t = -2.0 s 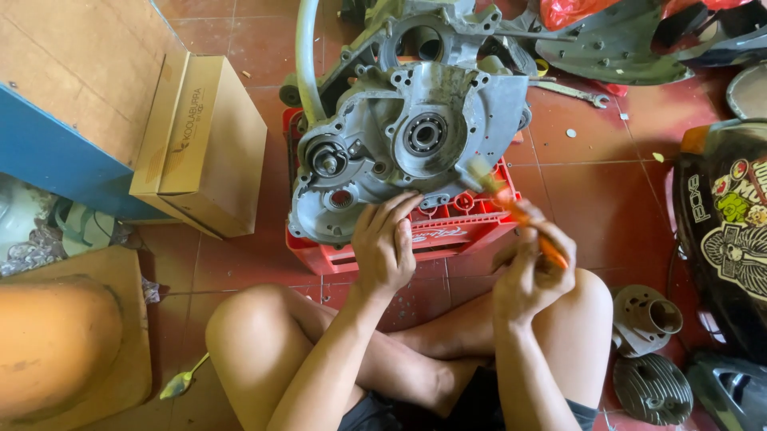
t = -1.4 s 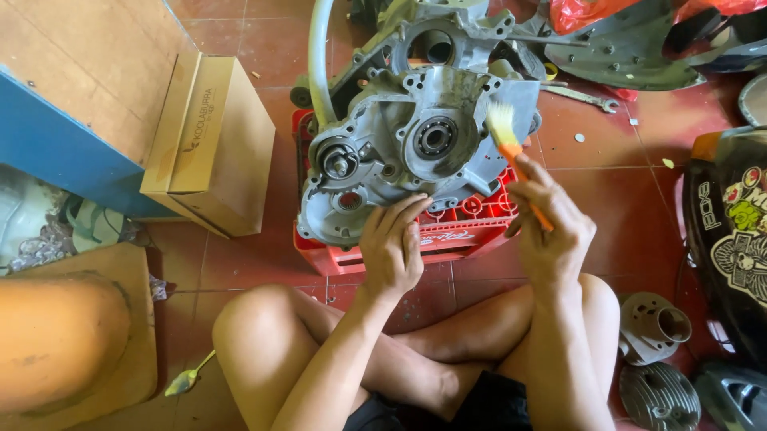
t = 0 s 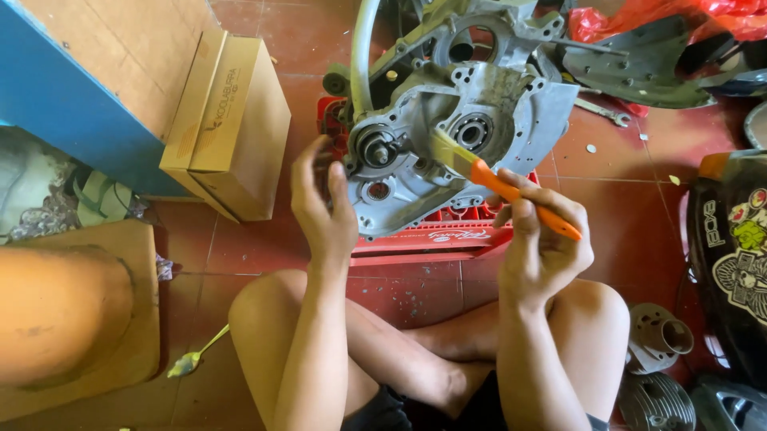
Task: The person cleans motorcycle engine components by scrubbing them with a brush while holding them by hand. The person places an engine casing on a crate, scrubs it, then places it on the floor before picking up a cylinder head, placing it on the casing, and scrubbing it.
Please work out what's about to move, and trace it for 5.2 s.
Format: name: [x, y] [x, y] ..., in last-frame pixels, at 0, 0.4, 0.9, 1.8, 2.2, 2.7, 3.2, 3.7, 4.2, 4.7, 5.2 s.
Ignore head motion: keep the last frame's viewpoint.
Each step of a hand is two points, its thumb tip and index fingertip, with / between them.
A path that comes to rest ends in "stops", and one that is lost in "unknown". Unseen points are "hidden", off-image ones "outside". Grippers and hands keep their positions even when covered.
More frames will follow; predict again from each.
orange-handled paintbrush: [494, 182] [431, 176] [453, 165] [440, 152] [445, 151] [431, 157] [459, 149] [473, 162] [443, 219] [439, 195] [430, 225]
left hand: [340, 166]/[335, 143] [343, 167]/[353, 155] [383, 162]/[375, 122] [400, 163]/[381, 124] [401, 164]/[382, 125] [400, 162]/[382, 124] [395, 166]/[381, 125] [388, 168]/[379, 124] [369, 163]/[384, 130] [364, 158]/[371, 117] [349, 155]/[363, 117]
right hand: [513, 198]/[517, 192] [457, 197]/[455, 193] [484, 184]/[485, 176] [449, 182]/[450, 173] [454, 181]/[456, 170] [450, 182]/[448, 172] [494, 158]/[492, 153] [510, 175]/[514, 169] [467, 228]/[474, 225] [452, 218]/[456, 213] [440, 237]/[437, 231]

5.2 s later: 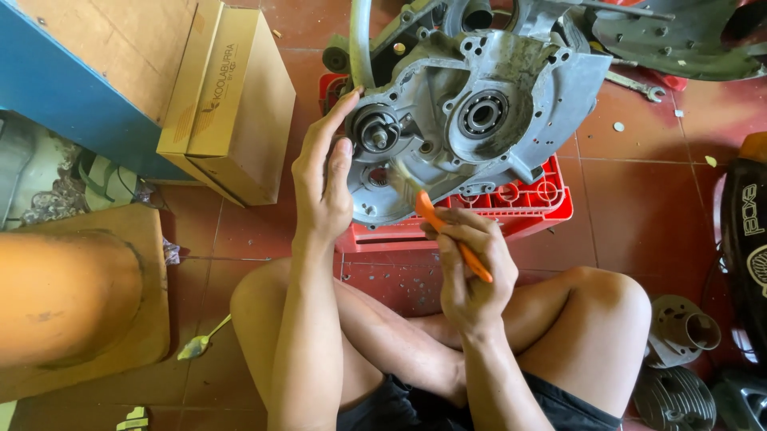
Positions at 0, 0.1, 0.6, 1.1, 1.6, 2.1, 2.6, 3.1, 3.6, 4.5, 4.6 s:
orange-handled paintbrush: [433, 217] [408, 215] [381, 220] [409, 219] [378, 230] [371, 223] [370, 226] [389, 227] [383, 228] [409, 239] [410, 226]
left hand: [342, 139]/[355, 96] [340, 138]/[358, 96] [329, 137]/[354, 98] [326, 141]/[350, 97] stops
right hand: [443, 231]/[440, 223] [413, 236]/[412, 229] [393, 237]/[388, 231] [414, 240]/[411, 233] [381, 249]/[377, 240] [378, 238]/[379, 232] [378, 235]/[378, 229] [400, 233]/[401, 226] [392, 234]/[393, 232] [418, 248]/[422, 241] [416, 240]/[416, 235]

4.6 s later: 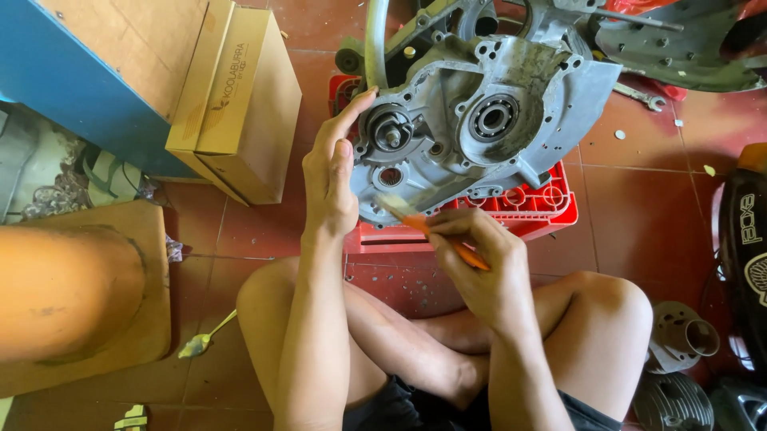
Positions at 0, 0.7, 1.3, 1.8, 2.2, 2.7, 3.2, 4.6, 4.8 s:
orange-handled paintbrush: [424, 226] [447, 233] [422, 237] [397, 227] [405, 229] [413, 202] [466, 193] [471, 150] [471, 131]
right hand: [430, 239]/[430, 235] [445, 239]/[450, 232] [424, 246]/[428, 239] [408, 236]/[407, 226] [420, 230]/[416, 225] [442, 208]/[424, 205] [486, 203]/[488, 199] [468, 162]/[476, 146] [465, 139]/[465, 126]

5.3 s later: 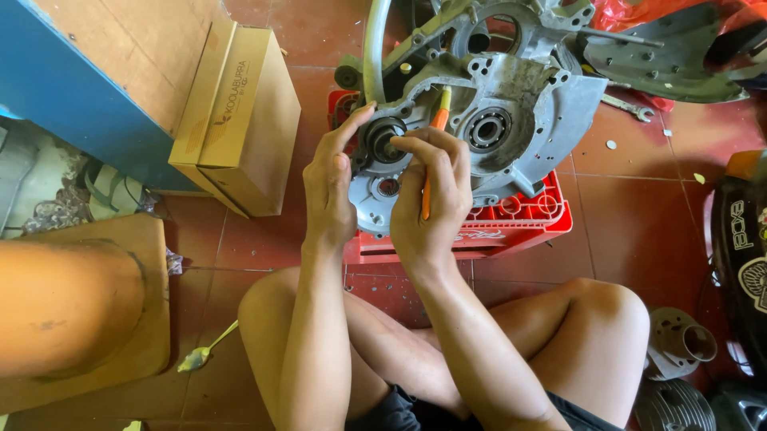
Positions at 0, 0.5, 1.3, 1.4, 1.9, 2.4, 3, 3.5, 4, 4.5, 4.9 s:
orange-handled paintbrush: [436, 134] [486, 158] [496, 175] [483, 190] [556, 178] [544, 128] [556, 121] [557, 178] [556, 182] [517, 175] [561, 148]
right hand: [427, 155]/[397, 138] [450, 179]/[458, 184] [500, 181]/[506, 179] [491, 194]/[496, 194] [548, 186]/[549, 189] [551, 131]/[554, 128] [556, 131]/[578, 123] [581, 179]/[578, 177] [556, 184]/[561, 187] [531, 185]/[535, 185] [557, 179]/[558, 169]

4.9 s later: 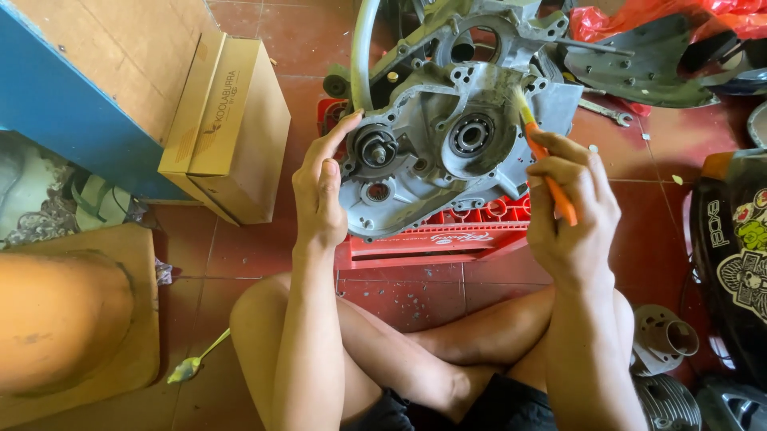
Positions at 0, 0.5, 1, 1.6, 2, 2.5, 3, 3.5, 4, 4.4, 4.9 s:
orange-handled paintbrush: [538, 148] [543, 172] [489, 241] [439, 218] [432, 220] [403, 251] [425, 231] [462, 241] [396, 231] [402, 227] [482, 220]
right hand: [536, 178]/[536, 168] [545, 187]/[528, 190] [497, 250]/[497, 249] [439, 229]/[433, 224] [437, 232]/[435, 231] [402, 260]/[399, 257] [428, 249]/[419, 246] [459, 248]/[458, 243] [400, 247]/[391, 241] [400, 242]/[393, 239] [490, 231]/[490, 231]

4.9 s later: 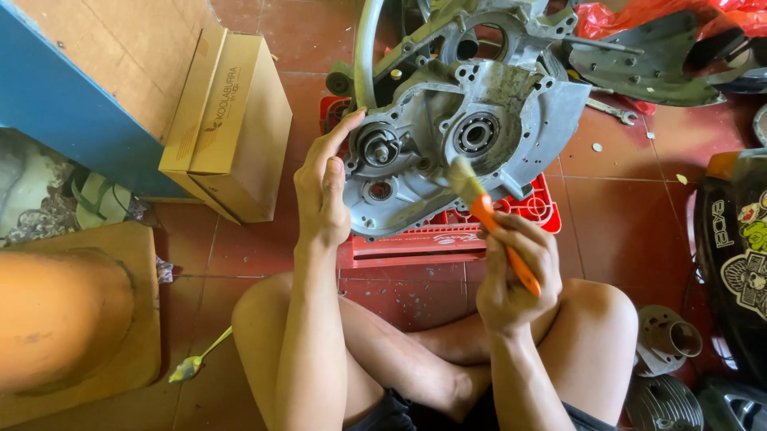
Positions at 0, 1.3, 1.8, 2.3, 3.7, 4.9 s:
orange-handled paintbrush: [489, 219] [530, 111] [524, 148] [502, 182] [452, 150] [435, 188]
right hand: [498, 230]/[498, 230] [527, 124]/[528, 122] [528, 159]/[530, 149] [508, 185]/[511, 178] [460, 178]/[459, 177] [419, 224]/[424, 209]

